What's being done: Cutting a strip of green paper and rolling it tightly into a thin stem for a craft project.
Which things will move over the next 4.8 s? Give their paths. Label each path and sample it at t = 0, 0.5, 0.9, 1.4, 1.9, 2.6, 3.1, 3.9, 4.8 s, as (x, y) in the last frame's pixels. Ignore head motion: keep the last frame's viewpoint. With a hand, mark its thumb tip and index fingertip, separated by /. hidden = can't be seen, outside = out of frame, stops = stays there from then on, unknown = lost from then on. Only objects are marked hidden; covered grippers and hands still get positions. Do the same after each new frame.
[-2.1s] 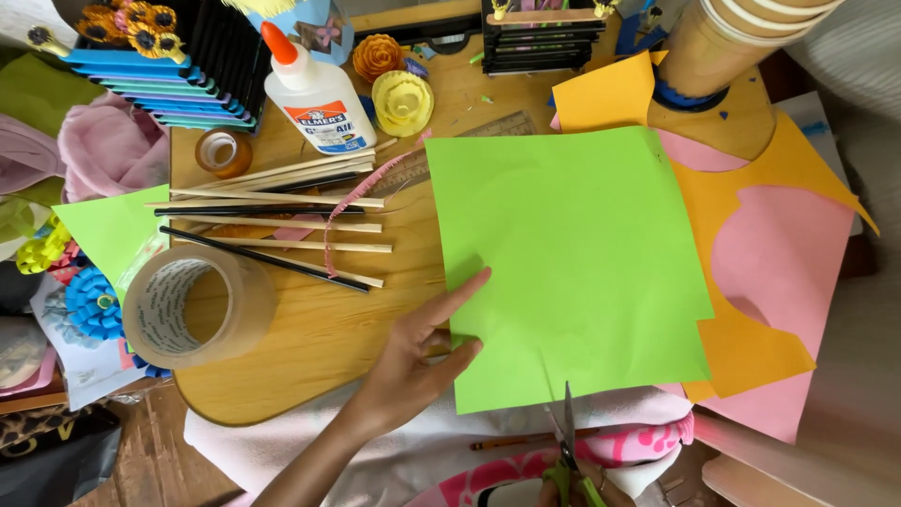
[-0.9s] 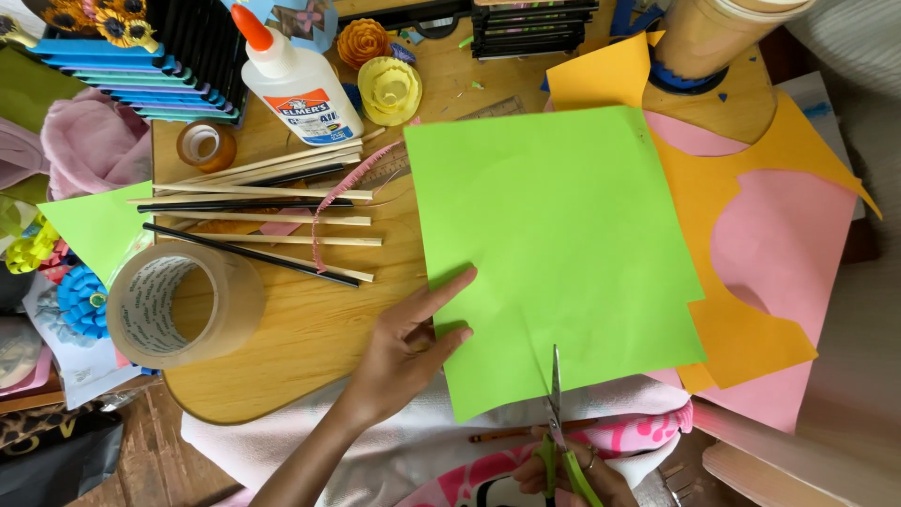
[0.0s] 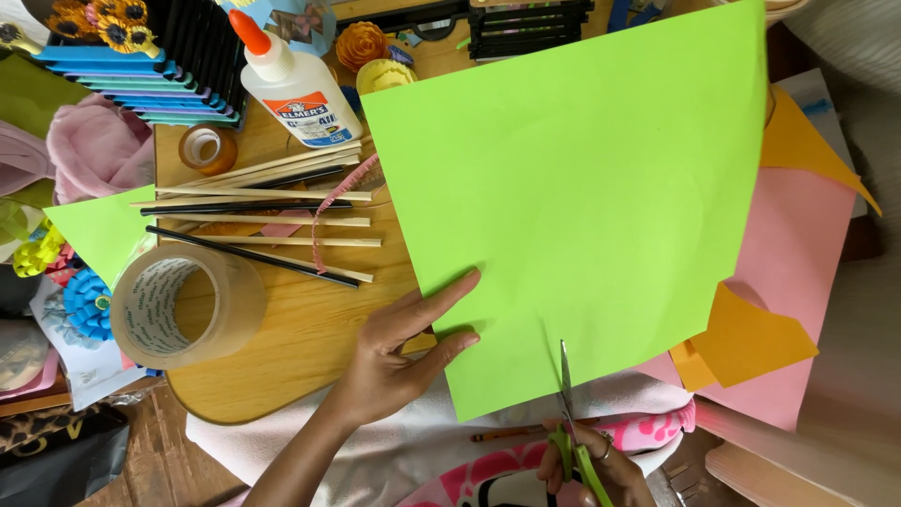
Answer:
large green paper sheet: (563, 208) (568, 201) (564, 199) (577, 205) (580, 216) (516, 215) (583, 266) (582, 280) (613, 288)
green-handled scissors: (569, 425) (568, 425) (569, 423) (575, 422) (576, 424) (584, 446) (600, 431) (563, 406) (610, 424)
left hand: (473, 342)/(469, 277) (472, 342)/(465, 277) (472, 341)/(465, 277) (479, 352)/(472, 288) (487, 361)/(483, 301) (474, 349)/(458, 260) (452, 286)/(472, 246) (452, 298)/(485, 244) (479, 355)/(521, 298)
right hand: (580, 487)/(553, 421) (579, 484)/(562, 420) (575, 480)/(556, 419) (579, 483)/(571, 416) (571, 475)/(575, 416) (601, 504)/(571, 444) (632, 487)/(603, 456) (600, 447)/(545, 432) (651, 448)/(602, 412)

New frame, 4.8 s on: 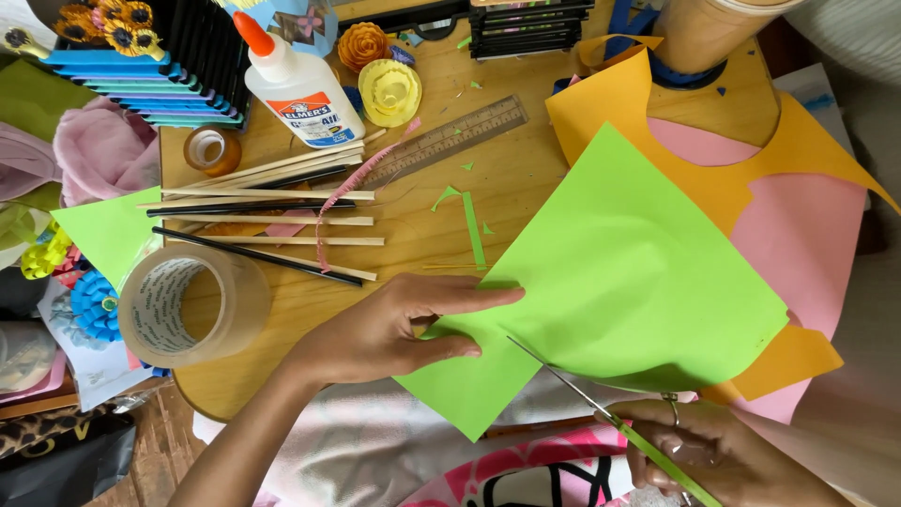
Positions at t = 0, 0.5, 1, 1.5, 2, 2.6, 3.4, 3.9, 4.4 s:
large green paper sheet: (612, 282) (620, 275) (643, 267) (645, 266) (627, 271) (634, 263) (645, 227) (609, 158) (609, 158)
green-handled scissors: (612, 420) (609, 407) (607, 397) (601, 394) (589, 390) (582, 376) (625, 347) (683, 282) (682, 305)
small green paper square: hidden hidden hidden hidden hidden (486, 377) (495, 326) (471, 236) (507, 327)
left hand: (481, 351)/(522, 294) (487, 350)/(528, 292) (492, 352)/(531, 287) (493, 358)/(532, 287) (497, 368)/(536, 269) (497, 367)/(535, 257) (513, 303)/(523, 195) (476, 225)/(381, 113) (500, 324)/(458, 276)
right hand: (653, 443)/(604, 408) (657, 434)/(606, 401) (634, 451)/(605, 392) (637, 452)/(602, 390) (625, 447)/(589, 383) (616, 418)/(585, 370) (651, 400)/(634, 338) (681, 340)/(667, 299) (655, 374)/(661, 310)

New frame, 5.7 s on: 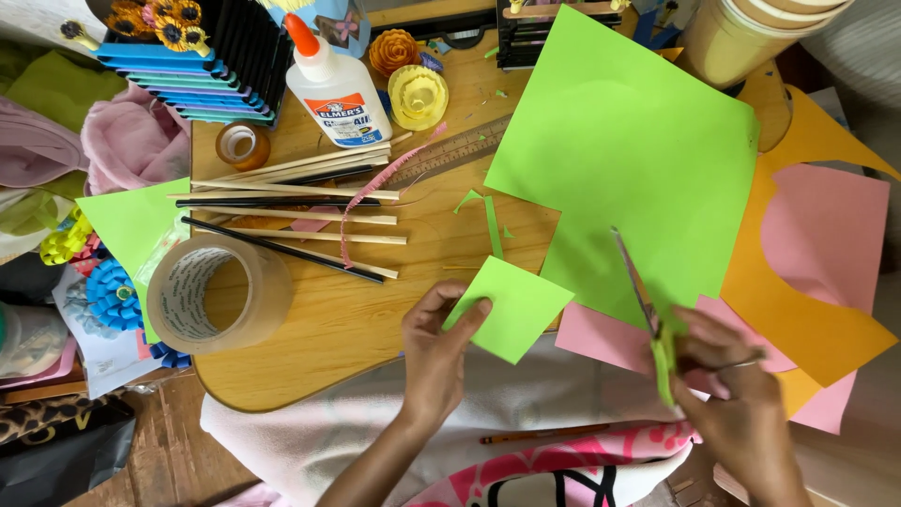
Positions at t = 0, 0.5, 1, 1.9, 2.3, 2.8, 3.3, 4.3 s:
green-handled scissors: (655, 324) (649, 254) (682, 232) stops
small green paper square: (508, 308) (523, 214) (524, 211) (498, 256) (493, 245) (498, 254) (500, 253) (505, 245)
left hand: (486, 304)/(475, 304) (501, 191)/(508, 185) (501, 190)/(506, 181) (501, 206)/(512, 204) (493, 197)/(505, 195) (497, 195)/(511, 196) (502, 198)/(515, 204) (499, 209)/(514, 205)
right hand: (663, 372)/(670, 313) (716, 288)/(682, 260) (538, 164)/(519, 149) (514, 212)/(503, 197) (520, 201)/(501, 189) (518, 209)/(505, 195) (518, 208)/(509, 194) (523, 188)/(510, 181)

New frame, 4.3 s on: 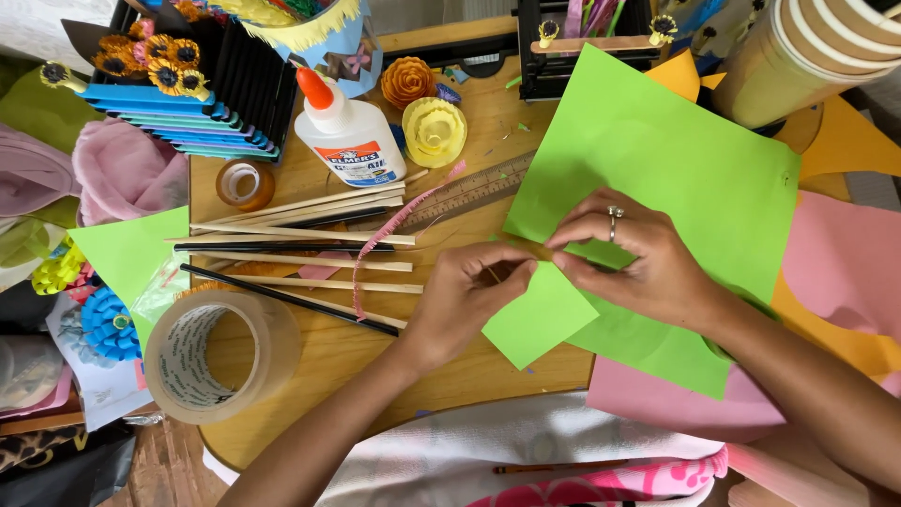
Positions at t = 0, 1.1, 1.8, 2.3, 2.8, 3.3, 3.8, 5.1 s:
left hand: (532, 271)/(548, 266) (538, 282)/(541, 277) (534, 284)/(546, 278) (533, 282)/(539, 283) (531, 287)/(535, 284) (532, 293)/(535, 290) (524, 281)/(540, 284) (529, 282)/(537, 281)
right hand: (560, 251)/(547, 245) (559, 262)/(553, 279) (554, 272)/(542, 269) (556, 265)/(552, 282) (556, 268)/(551, 287) (552, 275)/(543, 281) (554, 275)/(537, 270) (557, 279)/(542, 272)

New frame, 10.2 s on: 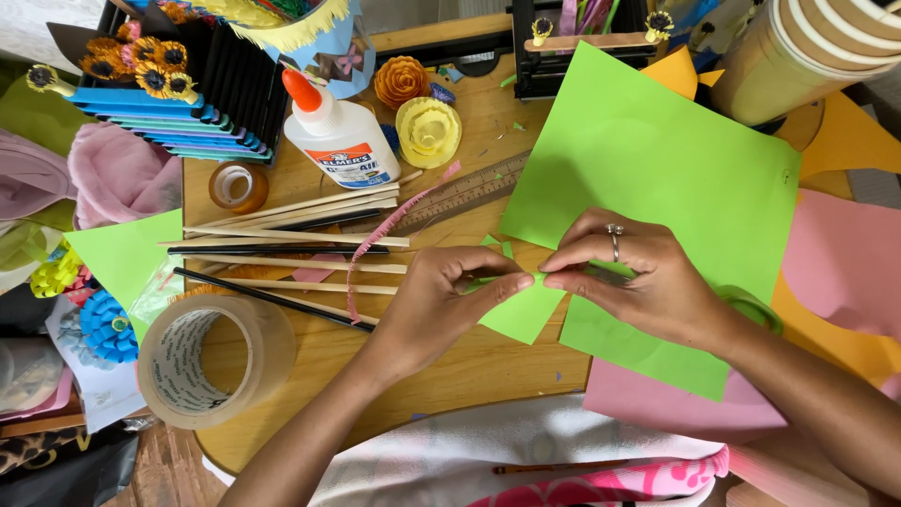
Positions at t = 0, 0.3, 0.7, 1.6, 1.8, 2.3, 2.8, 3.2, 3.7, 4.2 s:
left hand: (523, 279)/(534, 281) (518, 275)/(528, 271) (520, 278)/(529, 271) (520, 271)/(526, 282) (517, 277)/(526, 285) (514, 276)/(523, 279) (514, 277)/(530, 273) (516, 269)/(525, 270) (510, 271)/(515, 268) (517, 280)/(525, 277)

